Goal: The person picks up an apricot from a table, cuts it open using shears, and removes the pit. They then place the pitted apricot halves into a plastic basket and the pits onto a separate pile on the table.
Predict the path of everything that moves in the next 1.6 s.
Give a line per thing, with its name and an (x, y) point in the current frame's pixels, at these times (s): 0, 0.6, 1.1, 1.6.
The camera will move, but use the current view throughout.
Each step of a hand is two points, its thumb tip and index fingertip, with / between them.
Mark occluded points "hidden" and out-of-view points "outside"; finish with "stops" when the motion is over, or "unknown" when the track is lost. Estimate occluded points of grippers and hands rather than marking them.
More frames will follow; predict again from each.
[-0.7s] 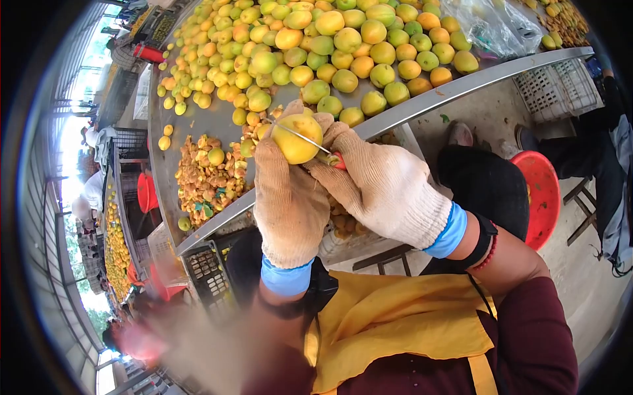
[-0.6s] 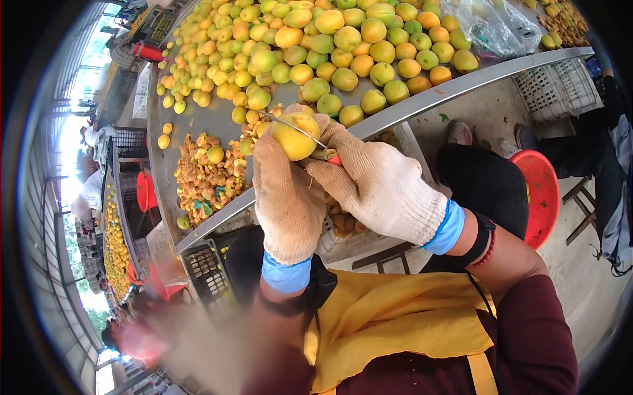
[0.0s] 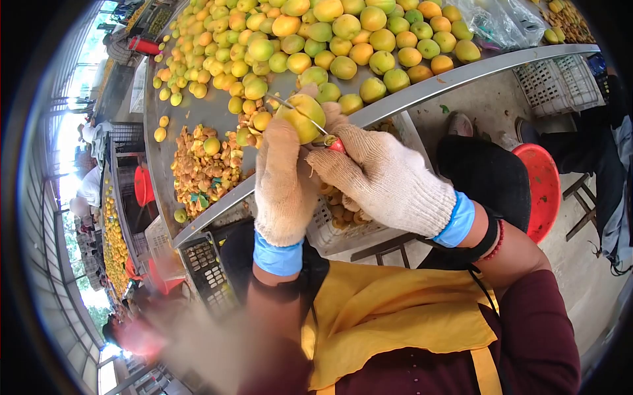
yellow-green apricot: (301, 118) (291, 125) (284, 132) (267, 135)
small red-handled knife: (329, 139) (318, 145) (312, 154) (316, 157)
left hand: (261, 121)/(309, 93) (258, 120)/(300, 103) (240, 121)/(299, 99) (278, 127)/(269, 100)
right hand: (312, 166)/(330, 159) (312, 163)/(322, 139) (302, 172)/(322, 166) (305, 176)/(323, 161)

